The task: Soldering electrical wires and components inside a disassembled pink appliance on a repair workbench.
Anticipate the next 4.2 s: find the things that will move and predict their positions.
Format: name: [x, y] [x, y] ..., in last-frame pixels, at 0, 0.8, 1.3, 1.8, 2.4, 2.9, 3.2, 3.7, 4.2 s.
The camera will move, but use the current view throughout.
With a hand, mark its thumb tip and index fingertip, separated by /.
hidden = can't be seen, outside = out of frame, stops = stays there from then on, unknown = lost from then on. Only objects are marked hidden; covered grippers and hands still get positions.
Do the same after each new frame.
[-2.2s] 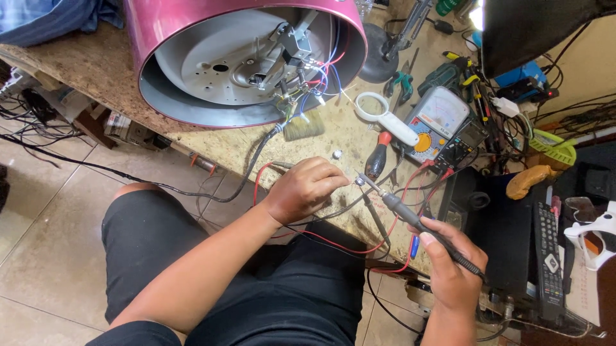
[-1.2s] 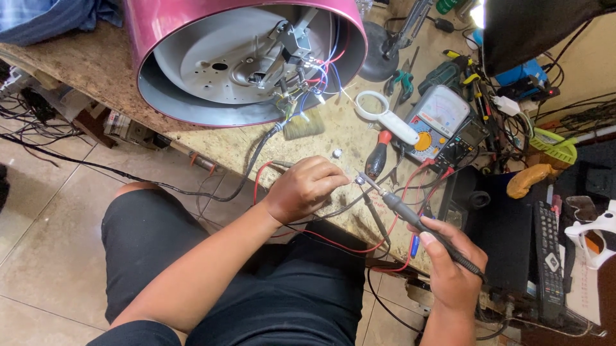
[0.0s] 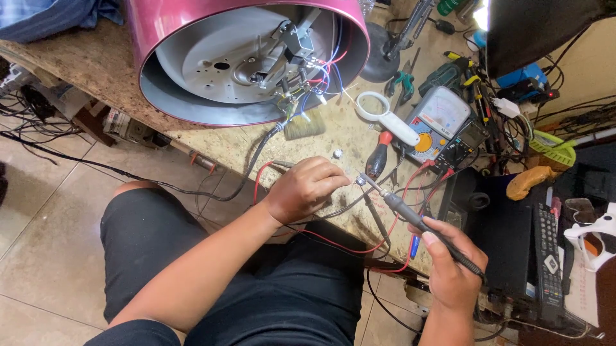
left hand: [329, 182]/[348, 181] [327, 182]/[348, 181] [330, 181]/[347, 181] [330, 181]/[347, 182] [329, 182]/[347, 180] [328, 182]/[347, 181] [329, 181]/[348, 181] [329, 183]/[349, 180] [345, 189]/[353, 183]

